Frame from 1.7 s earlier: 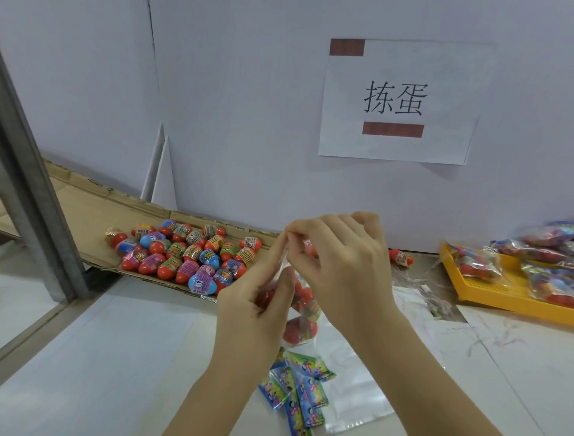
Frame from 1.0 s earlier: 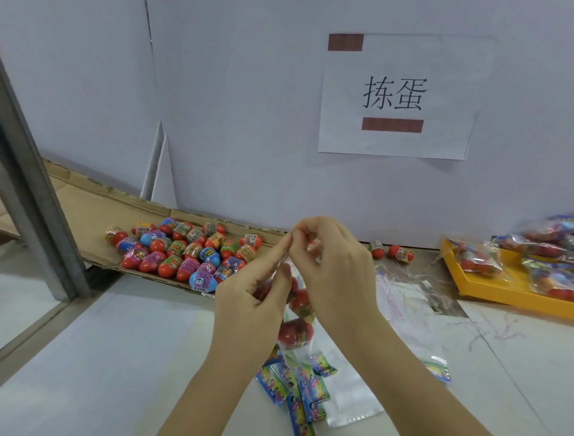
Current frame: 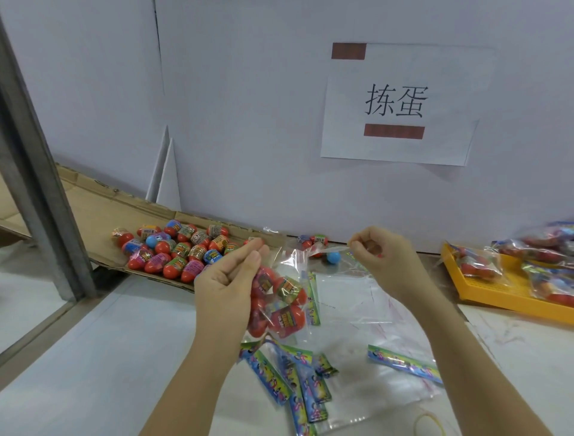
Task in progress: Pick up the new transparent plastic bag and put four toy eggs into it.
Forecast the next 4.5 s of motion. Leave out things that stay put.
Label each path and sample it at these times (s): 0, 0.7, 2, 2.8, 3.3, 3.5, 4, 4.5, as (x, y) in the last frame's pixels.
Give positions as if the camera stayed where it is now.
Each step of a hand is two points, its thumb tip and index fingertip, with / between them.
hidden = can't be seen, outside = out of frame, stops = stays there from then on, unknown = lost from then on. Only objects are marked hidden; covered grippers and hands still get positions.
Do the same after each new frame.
clear plastic bag of four toy eggs: (278, 298) (255, 282) (270, 282) (283, 286) (287, 283) (290, 279) (285, 280) (291, 290)
left hand: (256, 254)/(259, 240) (231, 241)/(241, 244) (249, 244)/(254, 237) (268, 253)/(264, 238) (257, 249)/(270, 241) (258, 246)/(271, 243) (250, 250)/(257, 242) (262, 252)/(259, 237)
right hand: (352, 242)/(349, 248) (367, 290)/(351, 284) (369, 240)/(356, 229) (325, 241)/(312, 234) (311, 246)/(306, 250) (314, 244)/(311, 248) (304, 246)/(303, 247) (315, 256)/(311, 256)

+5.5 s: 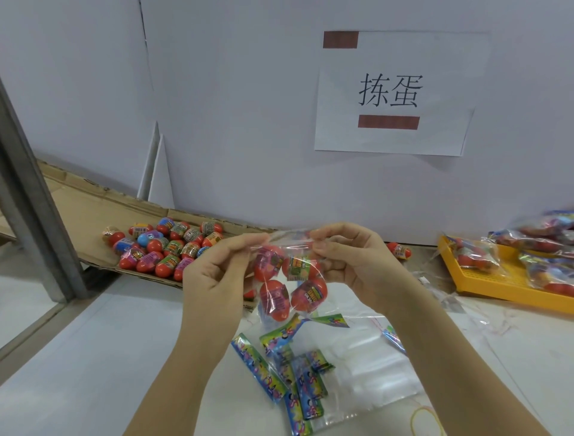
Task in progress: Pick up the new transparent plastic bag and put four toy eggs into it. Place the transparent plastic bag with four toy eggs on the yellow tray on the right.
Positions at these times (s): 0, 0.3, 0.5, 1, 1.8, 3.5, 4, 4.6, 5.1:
clear plastic bag of four toy eggs: (289, 284) (292, 284) (294, 284) (289, 280) (297, 270) (286, 264) (538, 279) hidden hidden
left hand: (244, 247)/(267, 238) (243, 258)/(274, 265) (246, 264)/(270, 272) (281, 274)/(246, 262) (292, 289)/(283, 243) (259, 253)/(267, 239) unknown
right hand: (316, 250)/(311, 242) (320, 248)/(323, 247) (322, 249)/(325, 247) (314, 248)/(325, 246) (326, 265)/(312, 247) (303, 236)/(300, 239) (568, 260)/(556, 268) (337, 313)/(339, 290) (347, 313)/(340, 298)

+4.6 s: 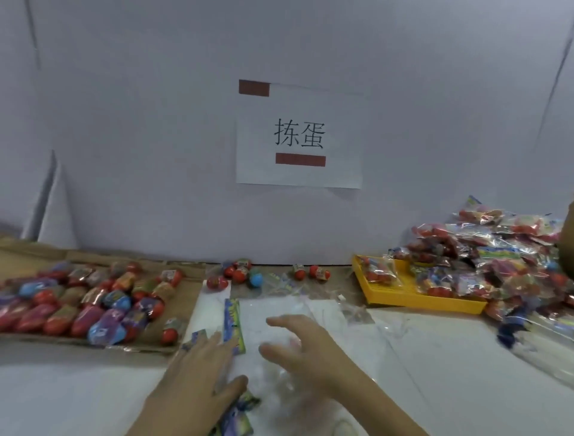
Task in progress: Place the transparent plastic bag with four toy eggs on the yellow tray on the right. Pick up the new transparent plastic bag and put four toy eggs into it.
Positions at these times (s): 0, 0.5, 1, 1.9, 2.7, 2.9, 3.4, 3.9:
clear plastic bag with colorful header: hidden (250, 366) (257, 324) (244, 320) (150, 291) (193, 295) (217, 308) (219, 301)
red toy egg with green label: (172, 331) (172, 331) (172, 331) (172, 331) (232, 293) (262, 248) (229, 272) (234, 264)
left hand: (251, 365)/(243, 320) (231, 319)/(232, 326) (242, 345)/(244, 329) (251, 316)/(255, 294) (148, 289)/(148, 273) (193, 299)/(191, 282) (214, 305)/(219, 285) (226, 323)/(210, 284)
right hand: (260, 344)/(263, 319) (269, 343)/(261, 328) (282, 331)/(312, 274) (234, 376)/(237, 311) (219, 298)/(216, 270) (265, 253)/(267, 228) (231, 274)/(230, 250) (238, 266)/(247, 226)

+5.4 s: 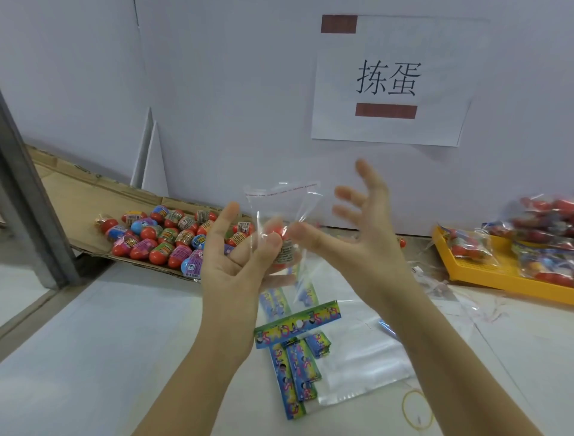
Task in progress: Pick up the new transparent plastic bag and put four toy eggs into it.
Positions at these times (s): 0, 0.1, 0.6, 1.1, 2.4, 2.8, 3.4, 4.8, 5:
clear plastic bag with colorful header: (285, 261) (290, 261) (284, 263) (291, 240) (217, 216) (226, 217) (234, 215) (305, 260) (304, 261)
red toy egg with green label: (280, 245) (284, 250) (277, 275) (273, 251) (193, 222) (208, 226) (214, 226) (287, 261) (287, 262)
red toy egg with blue label: hidden hidden hidden hidden hidden hidden hidden (320, 254) (322, 266)
left hand: (275, 240)/(238, 199) (278, 244)/(241, 198) (273, 235)/(252, 206) (282, 245)/(291, 241) (208, 219)/(209, 206) (228, 226)/(229, 216) (238, 233)/(230, 212) (327, 283)/(314, 244) (312, 281)/(308, 242)
right hand: (286, 230)/(334, 165) (288, 244)/(288, 222) (282, 275)/(278, 253) (290, 255)/(285, 234) unknown

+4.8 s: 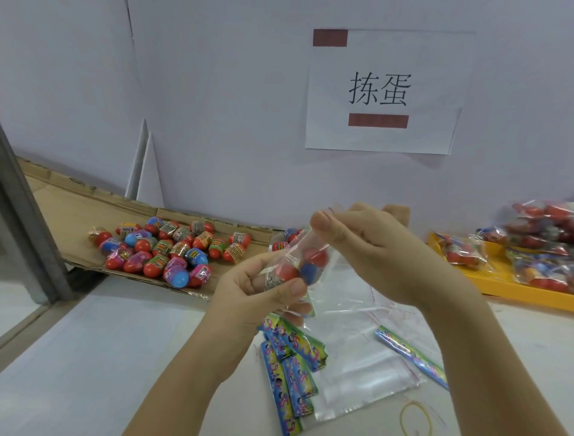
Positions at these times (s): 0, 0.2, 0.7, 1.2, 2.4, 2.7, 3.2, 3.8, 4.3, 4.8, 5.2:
clear plastic bag with colorful header: (299, 274) (297, 274) (288, 254) (283, 261) (273, 262) (279, 262) (280, 263) (267, 265) (224, 243) (198, 235) (241, 246)
red toy egg with green label: (281, 275) (281, 275) (282, 239) (283, 247) (275, 247) (279, 246) (273, 253) (263, 254) (204, 244) (181, 229) (232, 236)
red toy egg with blue label: (313, 267) (315, 280) (314, 243) (302, 262) (290, 271) (292, 271) (291, 277) (269, 279) (219, 259) (201, 247) (245, 262)
red toy egg with dark blue label: hidden hidden hidden (226, 287) (226, 287) (226, 287) (226, 287) (226, 287) (226, 287) (254, 244) (295, 179)
left hand: (320, 298)/(308, 256) (306, 294)/(302, 254) (292, 267)/(287, 245) (285, 264)/(289, 251) (282, 261)/(287, 249) (284, 264)/(288, 254) (289, 268)/(292, 253) (265, 257)/(277, 256) (194, 232)/(215, 230) (191, 237)/(194, 224) (241, 248)/(249, 235)
right hand: (316, 213)/(328, 256) (299, 255)/(298, 253) (316, 214)/(320, 236) (310, 213)/(319, 247) (303, 219)/(298, 262) (330, 233)/(303, 250) (319, 235)/(297, 252) (285, 251)/(278, 259) (324, 198)/(314, 181) (250, 246)/(260, 219) (309, 191)/(317, 170)

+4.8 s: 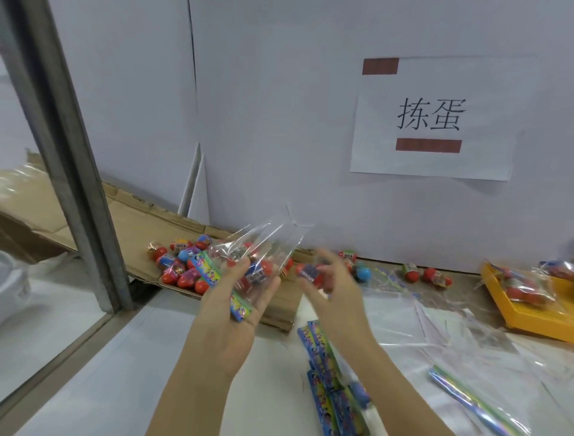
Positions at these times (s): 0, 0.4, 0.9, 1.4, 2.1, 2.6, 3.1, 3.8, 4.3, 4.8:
clear plastic bag with colorful header: (254, 261) (296, 275) (315, 286) (312, 296) (277, 273) (250, 263) (260, 272) (294, 277) (300, 285) (295, 283)
red toy egg with green label: (239, 254) (287, 264) (309, 279) (299, 291) (255, 269) (231, 266) (245, 271) (271, 285) (281, 282) (279, 282)
red toy egg with blue label: (257, 272) (299, 291) (319, 307) (319, 319) (278, 301) (255, 292) (266, 296) (291, 308) (303, 306) (302, 307)
red toy egg with dark blue label: (310, 274) (380, 230) (380, 258) (339, 278) (283, 258) (254, 246) (271, 254) (308, 268) stops
red toy egg with yellow label: hidden hidden hidden hidden hidden hidden (328, 255) (352, 254) (336, 266) (326, 275)
left hand: (250, 264)/(248, 248) (298, 277)/(302, 263) (322, 289)/(315, 269) (332, 301)/(330, 282) (278, 269)/(284, 255) (247, 264)/(249, 250) (268, 270)/(273, 258) (304, 284)/(303, 264) (308, 282)/(313, 264) (316, 285)/(317, 264)
right hand: (299, 271)/(309, 244) (369, 225)/(376, 204) (373, 264)/(366, 243) (331, 288)/(338, 271) (362, 230)/(361, 195) (278, 284)/(276, 258) (303, 247)/(316, 237) (349, 247)/(342, 236) (342, 255)/(339, 249) (327, 262)/(329, 262)

